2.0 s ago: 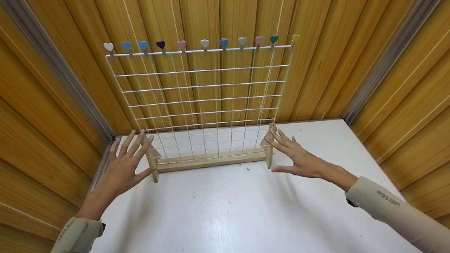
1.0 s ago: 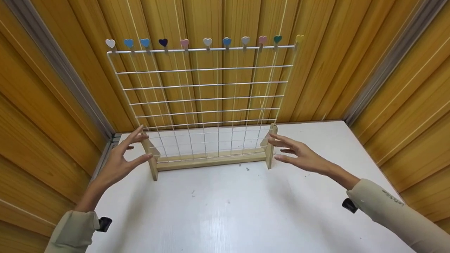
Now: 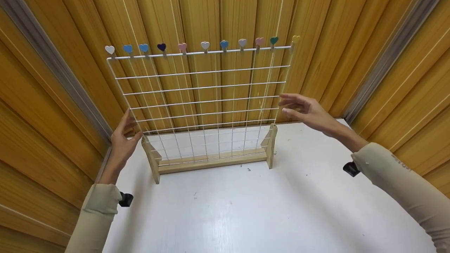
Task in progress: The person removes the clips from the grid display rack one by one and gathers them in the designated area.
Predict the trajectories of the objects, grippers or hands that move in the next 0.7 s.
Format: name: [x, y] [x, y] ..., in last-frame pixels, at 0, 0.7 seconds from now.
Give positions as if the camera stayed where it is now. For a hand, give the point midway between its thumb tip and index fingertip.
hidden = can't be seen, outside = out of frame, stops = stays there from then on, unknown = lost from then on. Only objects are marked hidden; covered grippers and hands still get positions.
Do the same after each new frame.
right hand: [286, 106] [311, 34]

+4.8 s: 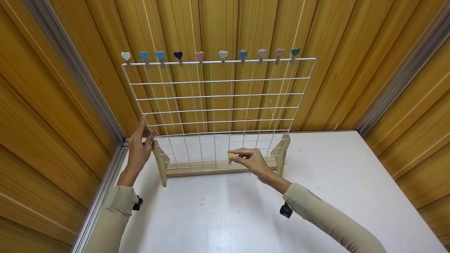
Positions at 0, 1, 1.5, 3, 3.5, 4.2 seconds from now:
yellow heart clip: [231, 156] [224, 189] [225, 186] stops
right hand: [234, 157] [226, 190] [228, 184] [299, 65] [300, 51] [294, 51]

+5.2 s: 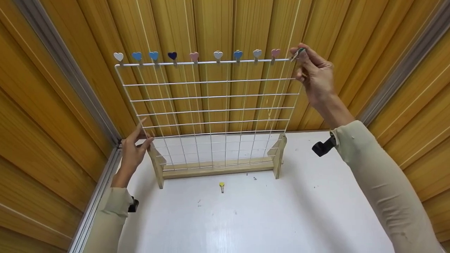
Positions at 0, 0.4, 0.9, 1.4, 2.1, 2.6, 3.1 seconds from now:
green heart clip: [299, 53] [296, 70] [275, 103] [260, 135] [244, 170] [240, 182] [232, 185]
right hand: [303, 51] [301, 68] [278, 102] [263, 136] [247, 172] [242, 183] [235, 187]

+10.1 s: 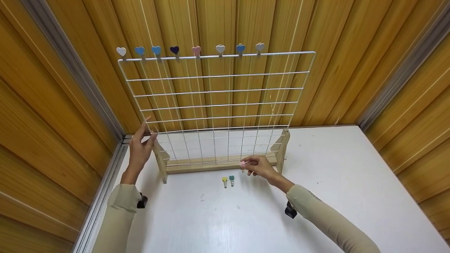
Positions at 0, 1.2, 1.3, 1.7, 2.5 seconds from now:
pink heart clip: [243, 166] [240, 178] stops
right hand: [245, 166] [242, 178] [242, 178] [242, 177] [266, 93]

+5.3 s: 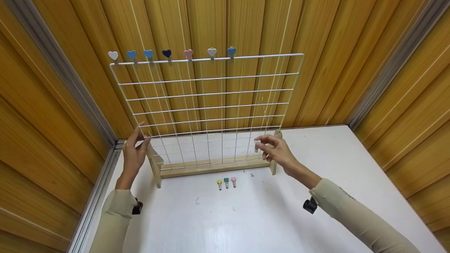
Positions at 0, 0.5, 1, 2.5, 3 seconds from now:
white heart clip: [257, 145] [250, 166] [244, 180] stops
right hand: [259, 145] [253, 167] [246, 181] [244, 102] [237, 49]

